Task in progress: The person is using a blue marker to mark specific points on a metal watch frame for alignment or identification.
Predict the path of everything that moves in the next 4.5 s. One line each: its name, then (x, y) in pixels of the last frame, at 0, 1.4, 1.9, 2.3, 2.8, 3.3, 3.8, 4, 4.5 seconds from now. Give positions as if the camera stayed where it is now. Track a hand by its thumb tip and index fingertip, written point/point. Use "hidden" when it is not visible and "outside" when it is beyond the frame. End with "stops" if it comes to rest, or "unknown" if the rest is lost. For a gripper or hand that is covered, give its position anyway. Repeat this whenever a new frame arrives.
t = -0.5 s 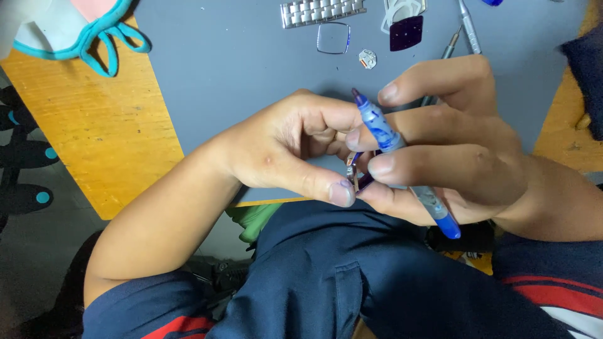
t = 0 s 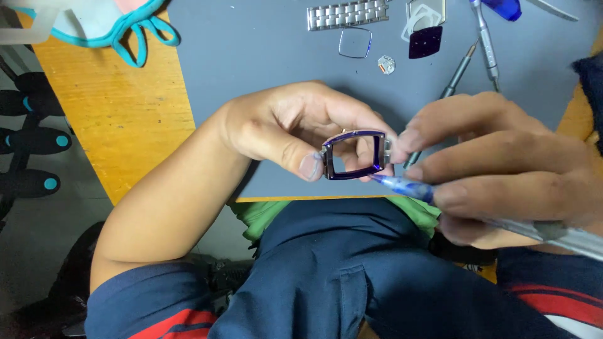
blue and silver marker: (499, 218) (469, 189) (464, 187) (459, 190) (462, 187) (459, 195) (462, 191) (462, 188) (470, 187)
blue-inked metal watch frame: (355, 154) (364, 132) (364, 131) (363, 133) (365, 134) (363, 138) (365, 143) (366, 144) (367, 149)
left hand: (311, 175)/(391, 152) (324, 146)/(391, 138) (326, 145)/(391, 137) (326, 147)/(384, 141) (328, 150)/(395, 137) (324, 151)/(389, 144) (325, 157)/(388, 147) (325, 158)/(384, 151) (329, 164)/(388, 155)
right hand: (458, 233)/(444, 197) (403, 192)/(413, 162) (398, 187)/(409, 170) (394, 188)/(409, 195) (403, 187)/(411, 171) (406, 199)/(406, 170) (414, 195)/(415, 159) (413, 195)/(415, 156) (414, 185)/(421, 153)

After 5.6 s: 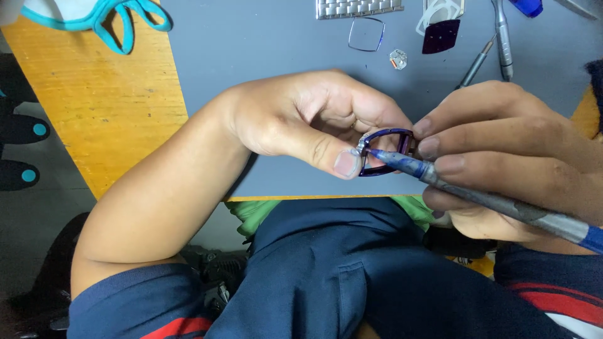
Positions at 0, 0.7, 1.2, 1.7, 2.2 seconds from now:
blue and silver marker: (490, 201) (489, 201) (488, 212) (487, 214) (485, 218)
right hand: (431, 203)/(436, 153) (435, 212)/(435, 166) (431, 220)/(430, 165) (425, 223)/(431, 188) (421, 222)/(429, 190)

